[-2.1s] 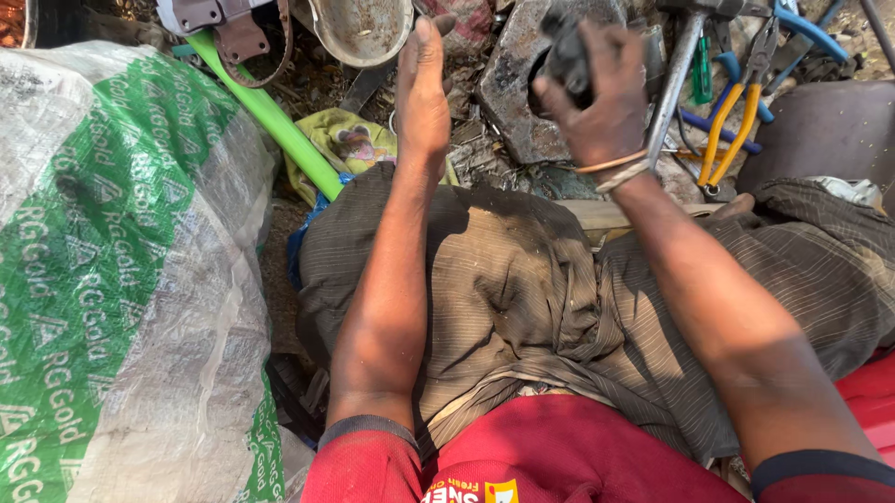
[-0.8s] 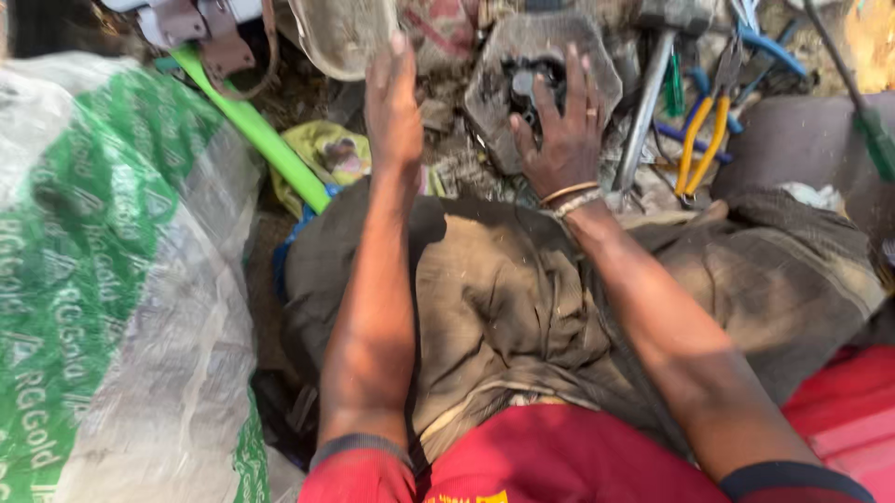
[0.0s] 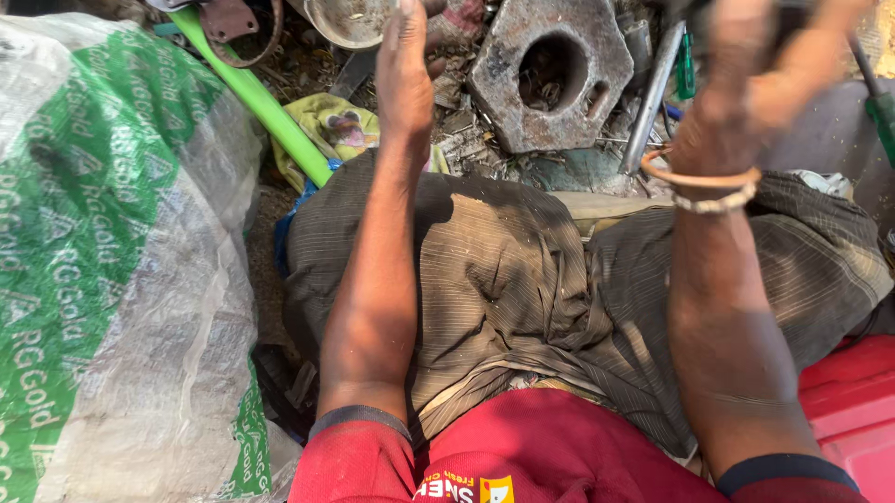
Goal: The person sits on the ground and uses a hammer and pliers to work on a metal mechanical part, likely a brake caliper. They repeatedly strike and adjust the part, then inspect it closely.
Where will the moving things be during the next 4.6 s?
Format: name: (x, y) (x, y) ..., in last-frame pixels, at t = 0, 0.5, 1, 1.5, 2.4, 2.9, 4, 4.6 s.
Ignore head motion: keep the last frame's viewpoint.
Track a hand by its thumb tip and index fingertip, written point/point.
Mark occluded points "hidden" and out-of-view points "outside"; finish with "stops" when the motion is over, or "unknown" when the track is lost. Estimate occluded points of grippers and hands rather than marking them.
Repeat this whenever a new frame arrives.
black mechanical part with cylindrical sockets: (762, 25) (556, 66) (660, 14) (560, 80) (545, 68) (579, 58) (554, 84) (863, 32)
left hand: (404, 20)/(433, 1) (388, 26)/outside (394, 30)/(431, 9) (384, 27)/(426, 16) (386, 33)/(426, 10) (403, 31)/(434, 11) (395, 20)/(437, 2) (376, 31)/(424, 1)
right hand: (732, 26)/outside (522, 97)/(567, 43) (716, 10)/(733, 4) (503, 116)/(540, 69) (544, 75)/(552, 46) (561, 79)/(596, 36) (546, 110)/(568, 63) (809, 31)/(856, 3)

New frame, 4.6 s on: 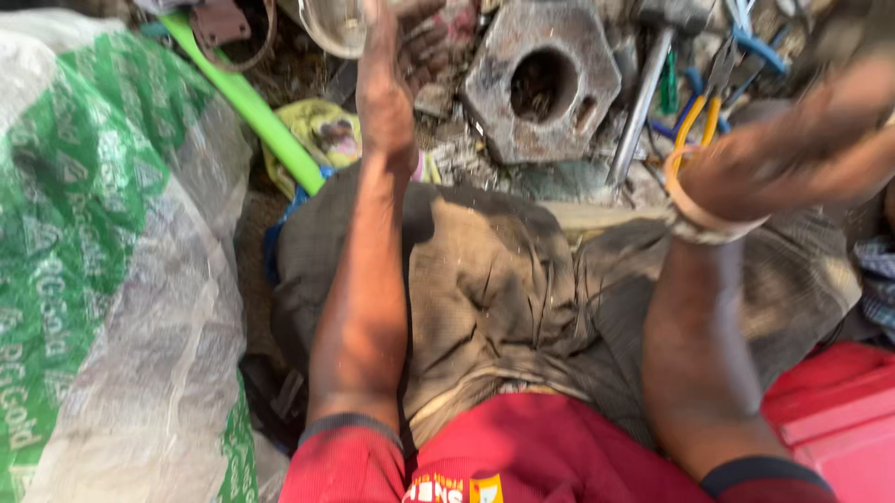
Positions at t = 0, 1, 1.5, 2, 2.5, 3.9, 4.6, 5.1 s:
black mechanical part with cylindrical sockets: (853, 42) (790, 17) (541, 75) (599, 55) (535, 65) (592, 76) (588, 105) (524, 35)
left hand: (375, 28)/(422, 0) (267, 53)/(307, 0) (271, 48)/(311, 0) (280, 44)/(320, 4) (261, 31)/outside (558, 98)/(550, 68) (578, 111)/(570, 98) outside
right hand: (802, 39)/(846, 14) (744, 40)/outside (505, 110)/(546, 61) (658, 21)/(629, 29) (498, 97)/(541, 45) (675, 29)/(610, 45) (649, 77)/(615, 52) (698, 116)/(749, 93)

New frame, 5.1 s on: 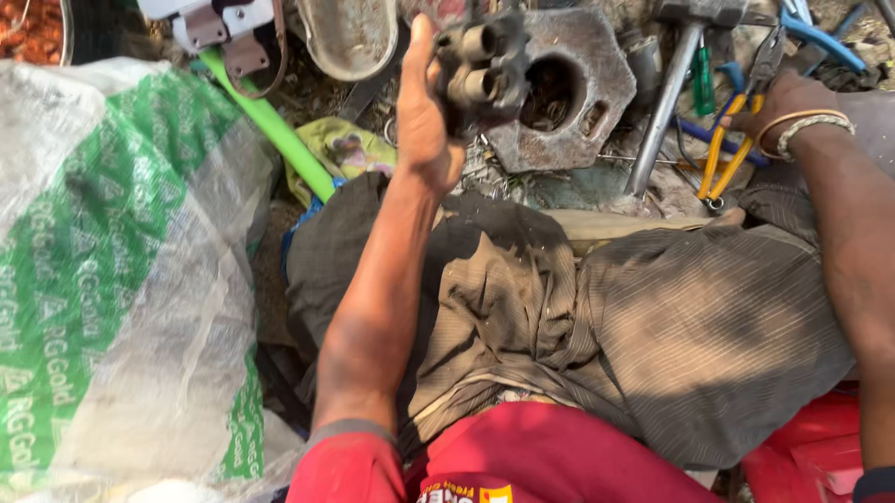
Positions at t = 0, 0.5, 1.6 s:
black mechanical part with cylindrical sockets: (482, 70) (465, 71) (486, 83)
yellow-handled pliers: (745, 112) (746, 81) (564, 152)
left hand: (410, 44)/(468, 30) (406, 50)/(452, 45) (456, 52)/(476, 51)
right hand: (722, 125)/(782, 99) (765, 93)/(778, 81) (572, 185)/(558, 135)

